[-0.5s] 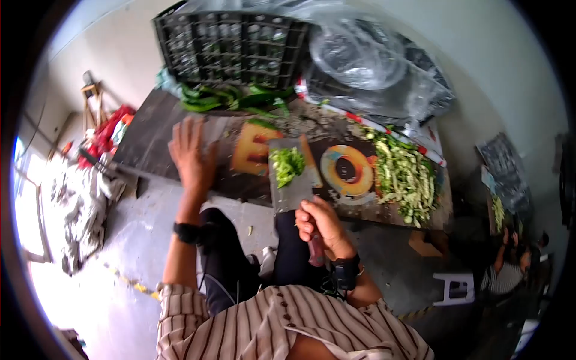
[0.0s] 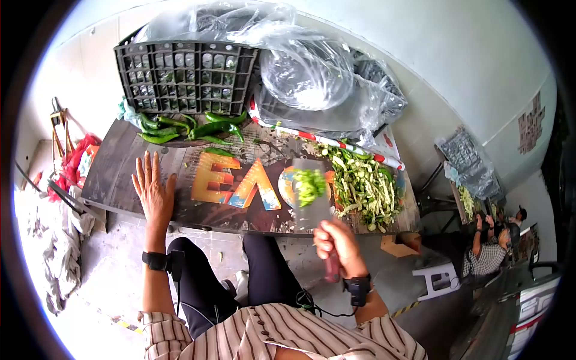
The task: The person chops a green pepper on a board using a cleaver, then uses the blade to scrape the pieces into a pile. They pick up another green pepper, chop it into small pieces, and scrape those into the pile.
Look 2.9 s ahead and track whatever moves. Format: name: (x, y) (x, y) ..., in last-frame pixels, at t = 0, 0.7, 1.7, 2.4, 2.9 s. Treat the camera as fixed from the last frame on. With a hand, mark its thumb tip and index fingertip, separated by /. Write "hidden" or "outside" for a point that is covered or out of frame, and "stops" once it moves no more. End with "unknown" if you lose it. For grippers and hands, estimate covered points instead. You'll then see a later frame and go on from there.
cleaver with reddish-brown handle: (314, 207) (395, 122) (332, 198) stops
right hand: (324, 219)/(326, 226) (397, 128)/(398, 139) (332, 213)/(332, 218) (331, 214)/(328, 217) (330, 212)/(327, 217)

